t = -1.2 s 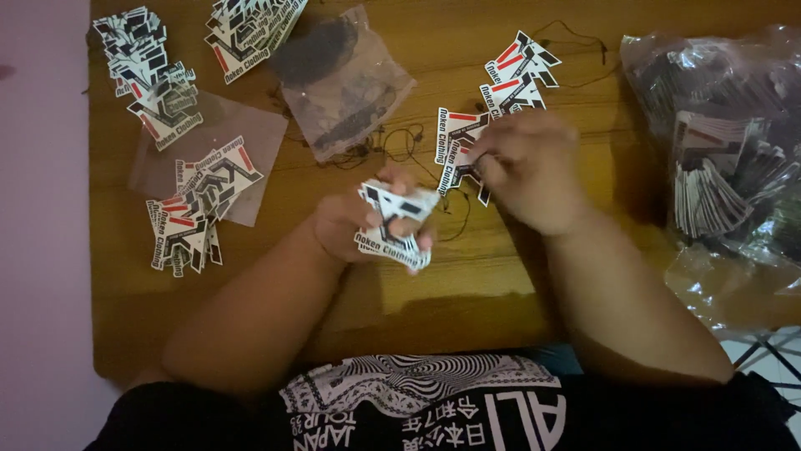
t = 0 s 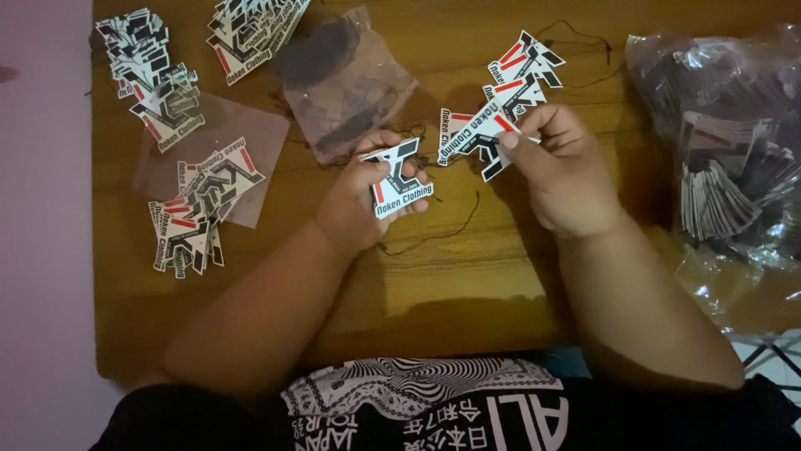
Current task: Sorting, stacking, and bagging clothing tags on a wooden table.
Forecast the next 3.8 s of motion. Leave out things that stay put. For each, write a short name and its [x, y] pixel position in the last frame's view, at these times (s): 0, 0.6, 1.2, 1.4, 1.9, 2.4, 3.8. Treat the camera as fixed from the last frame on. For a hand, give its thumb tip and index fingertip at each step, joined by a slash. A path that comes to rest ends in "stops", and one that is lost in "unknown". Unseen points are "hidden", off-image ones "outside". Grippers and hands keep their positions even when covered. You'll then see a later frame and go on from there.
stack of clothing tags: [398, 182] [414, 227] [408, 223] [406, 207] [410, 211] [412, 206] [382, 171]
white logo clothing tag: [484, 137] [424, 220] [424, 213] [414, 196] [412, 205] [413, 201] [392, 184]
white logo clothing tag: [456, 130] [456, 130] [456, 130] [456, 130] [456, 130] [456, 130] [467, 156]
left hand: [385, 168]/[397, 140] [421, 214]/[448, 190] [408, 227]/[444, 185] [402, 202]/[426, 158] [410, 212]/[432, 156] [389, 169]/[431, 158] [382, 158]/[374, 139]
right hand: [504, 135]/[523, 135] [433, 220]/[424, 187] [468, 180]/[465, 135] [455, 191]/[463, 173] [427, 216]/[436, 207] [483, 177]/[497, 174] [498, 148]/[502, 150]

